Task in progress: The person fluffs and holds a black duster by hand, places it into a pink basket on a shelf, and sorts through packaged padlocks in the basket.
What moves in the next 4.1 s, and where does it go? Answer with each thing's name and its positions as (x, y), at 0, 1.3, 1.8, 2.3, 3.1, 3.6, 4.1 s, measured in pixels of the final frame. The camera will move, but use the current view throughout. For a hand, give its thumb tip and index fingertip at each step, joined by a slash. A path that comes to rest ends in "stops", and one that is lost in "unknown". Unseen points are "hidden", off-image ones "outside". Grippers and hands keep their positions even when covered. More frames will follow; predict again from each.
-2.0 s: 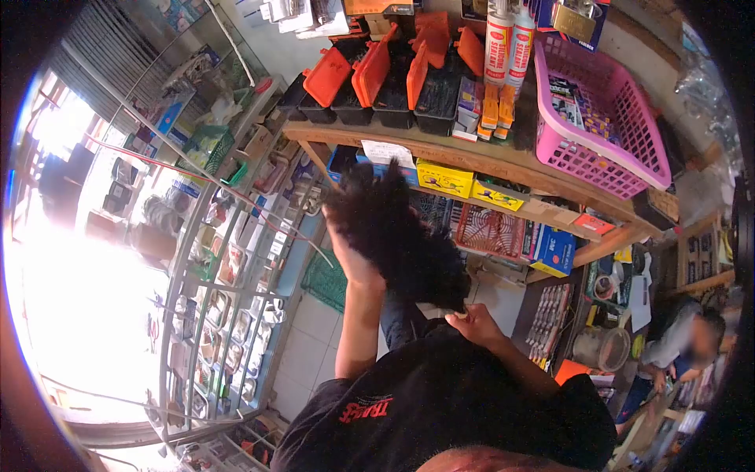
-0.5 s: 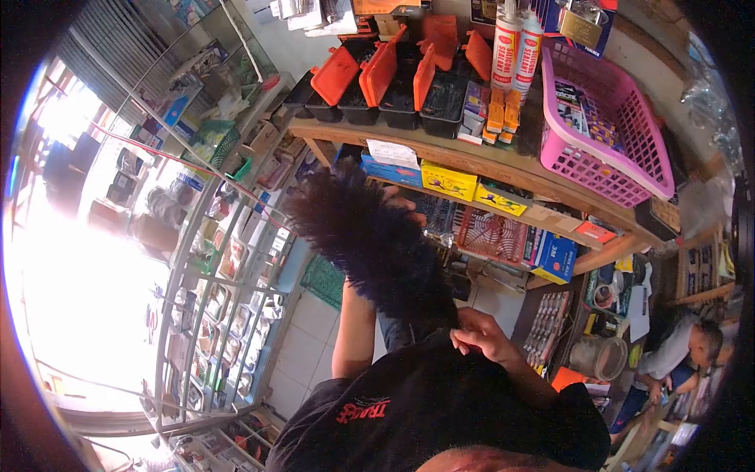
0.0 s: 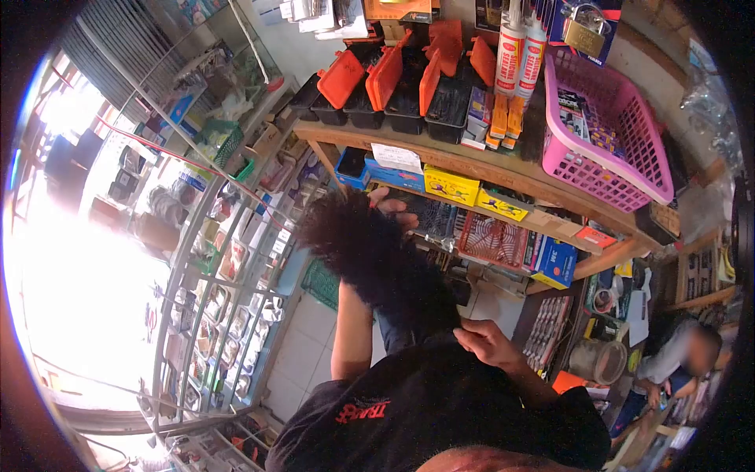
black feather duster with pink handle: (383, 265) (401, 254) (407, 251) (408, 250) (403, 259) (401, 257) (397, 252)
left hand: (348, 203)/(386, 185) (321, 207)/(365, 179) (335, 200)/(377, 177) (336, 197)/(370, 172) (347, 201)/(387, 185) (332, 201)/(371, 181) (323, 198)/(366, 178)
right hand: (461, 329)/(466, 341) (467, 319)/(473, 333) (471, 322)/(478, 336) (472, 319)/(479, 334) (469, 326)/(477, 339) (463, 324)/(471, 337) (462, 320)/(470, 333)

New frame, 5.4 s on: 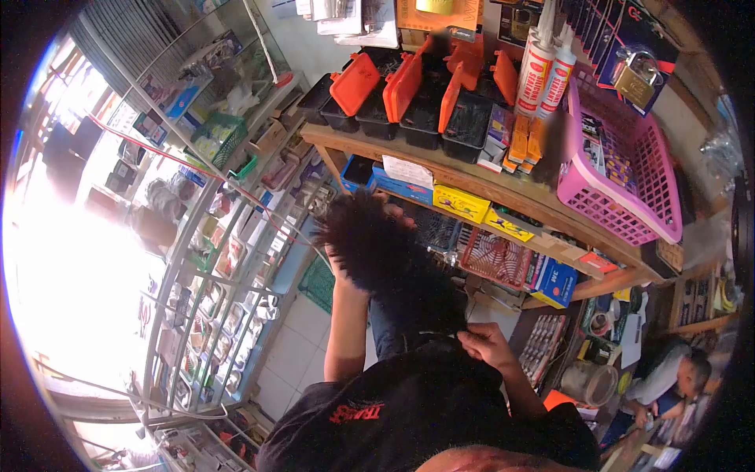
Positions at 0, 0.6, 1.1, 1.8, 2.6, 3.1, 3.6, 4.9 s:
black feather duster with pink handle: (399, 269) (408, 271) (419, 275) (418, 276) (415, 272) (407, 278) (406, 278) (379, 305)
left hand: (338, 213)/(380, 198) (346, 213)/(381, 193) (358, 212)/(406, 201) (346, 216)/(392, 202) (350, 216)/(399, 204) (339, 209)/(387, 199) (339, 208)/(387, 198) (270, 278)/(305, 243)
right hand: (460, 334)/(465, 347) (469, 336)/(477, 350) (475, 342)/(481, 355) (475, 340)/(482, 356) (475, 339)/(482, 353) (462, 345)/(471, 358) (463, 339)/(474, 353) (447, 352)/(460, 364)

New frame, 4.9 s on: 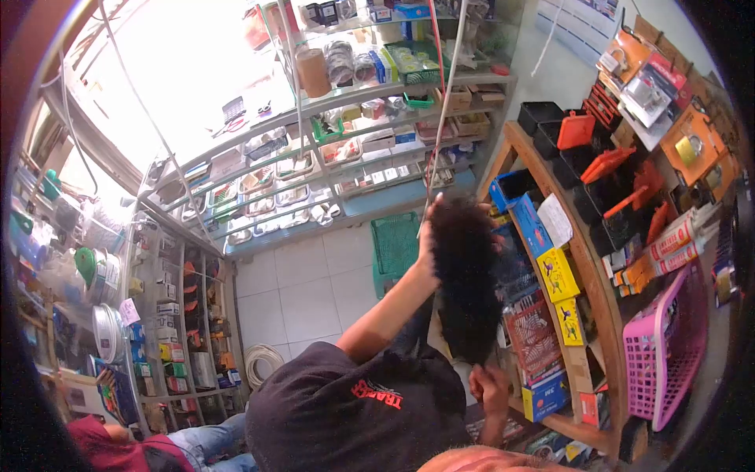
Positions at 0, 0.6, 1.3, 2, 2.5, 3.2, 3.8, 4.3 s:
black feather duster with pink handle: (467, 289) (450, 300) (471, 278) (445, 270) (448, 286) (446, 269) (437, 278) (442, 279)
small brass padlock on blue card: hidden (475, 246) (440, 237) (432, 221) (428, 212) hidden hidden hidden
left hand: (435, 193)/(483, 198) (437, 212)/(491, 223) (433, 205)/(471, 204) (423, 187)/(467, 193) (411, 194)/(452, 199) (401, 213)/(426, 205) (398, 207)/(439, 205) (407, 225)/(438, 222)
right hand: (480, 366)/(477, 383) (475, 378)/(470, 394) (489, 356)/(483, 373) (460, 346)/(464, 359) (435, 341)/(444, 349) (431, 333)/(427, 333) (430, 336)/(439, 342) (426, 344)/(437, 340)

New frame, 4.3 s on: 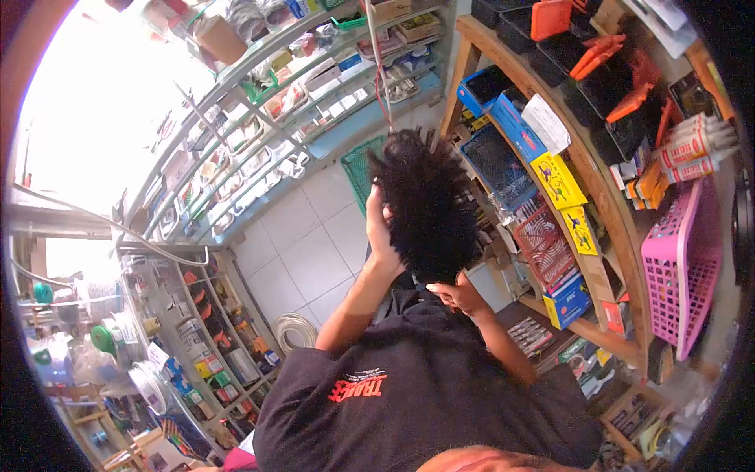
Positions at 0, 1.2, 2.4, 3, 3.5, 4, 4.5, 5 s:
black feather duster with pink handle: (429, 215) (411, 214) (413, 223) (693, 326) (713, 337) hidden hidden hidden
small brass padlock on blue card: hidden hidden hidden (478, 202) (536, 213) (628, 269) (703, 309) hidden
left hand: (363, 185)/(402, 166) (356, 168)/(401, 145) (391, 167)/(425, 157) (466, 171)/(491, 180) (547, 184)/(555, 201) (650, 246)/(651, 249) (713, 310)/(714, 303) unknown
right hand: (431, 292)/(442, 283) (450, 294)/(437, 296) (461, 289)/(464, 312) (625, 338)/(641, 318) (708, 344)/(694, 341) (681, 394)/(695, 379) (694, 336)/(698, 321) unknown

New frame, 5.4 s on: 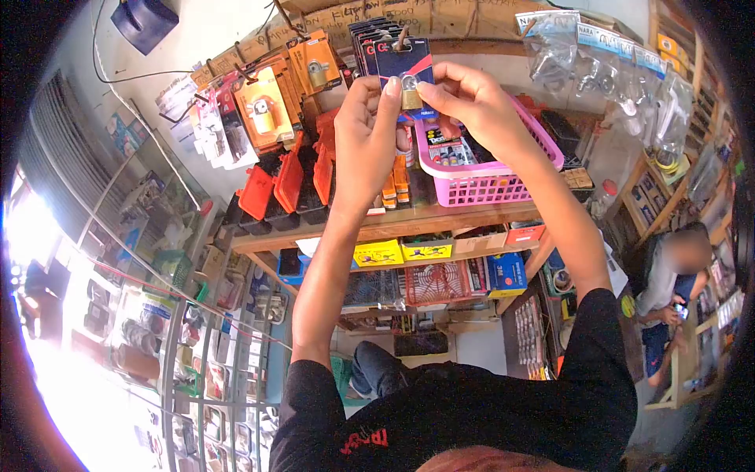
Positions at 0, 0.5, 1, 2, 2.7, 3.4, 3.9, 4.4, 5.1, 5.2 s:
black feather duster with pink handle: (484, 151) (484, 151) (498, 143) (460, 128) (461, 128) (474, 140) (474, 140) (452, 134) (416, 261) (410, 278)
small brass padlock on blue card: hidden hidden hidden hidden hidden (503, 131) (442, 197) (376, 308) (366, 313) (372, 308)
left hand: (395, 83)/(399, 91) (386, 79)/(381, 107) (393, 140)/(386, 160) (478, 173)/(474, 148) (480, 177)/(474, 144) (456, 164)/(440, 118) (430, 163)/(467, 185) (346, 284)/(385, 284) (346, 302)/(372, 296) (350, 298)/(377, 291)
right hand: (421, 88)/(419, 96) (410, 86)/(420, 98) (500, 148)/(513, 144) (511, 167)/(513, 163) (511, 168)/(513, 166) (505, 122)/(506, 114) (450, 164)/(450, 142) (454, 157)/(448, 153) (461, 354)/(462, 337) (459, 364)/(458, 349)

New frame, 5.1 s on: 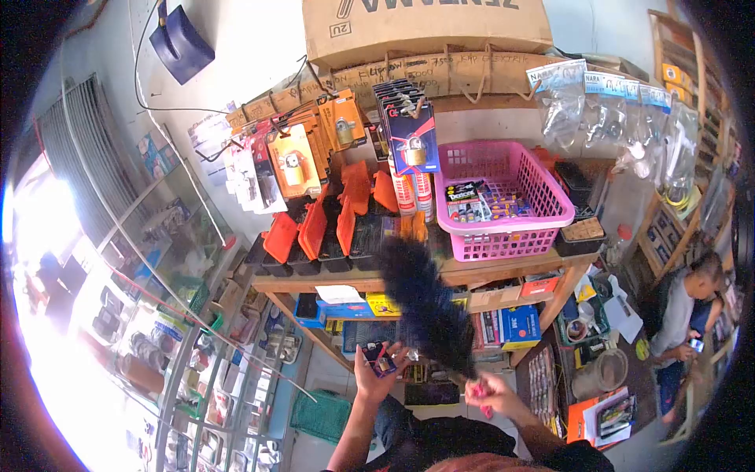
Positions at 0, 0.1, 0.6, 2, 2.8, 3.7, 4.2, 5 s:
black feather duster with pink handle: (429, 313) (424, 328) (402, 366) (386, 382) (400, 375) (385, 383) (348, 379) (311, 405)
left hand: (359, 347)/(385, 343) (364, 344)/(391, 339) (378, 345)/(405, 338) (343, 356)/(362, 339) (370, 353)/(382, 342) (338, 360)/(357, 345) (295, 355)/(312, 341) (266, 378)/(283, 364)
right hand: (468, 401)/(470, 386) (465, 411)/(465, 397) (442, 407)/(438, 405) (444, 413)/(440, 417) (452, 411)/(445, 411) (442, 412)/(442, 417) (399, 418)/(400, 426) (354, 441)/(356, 448)

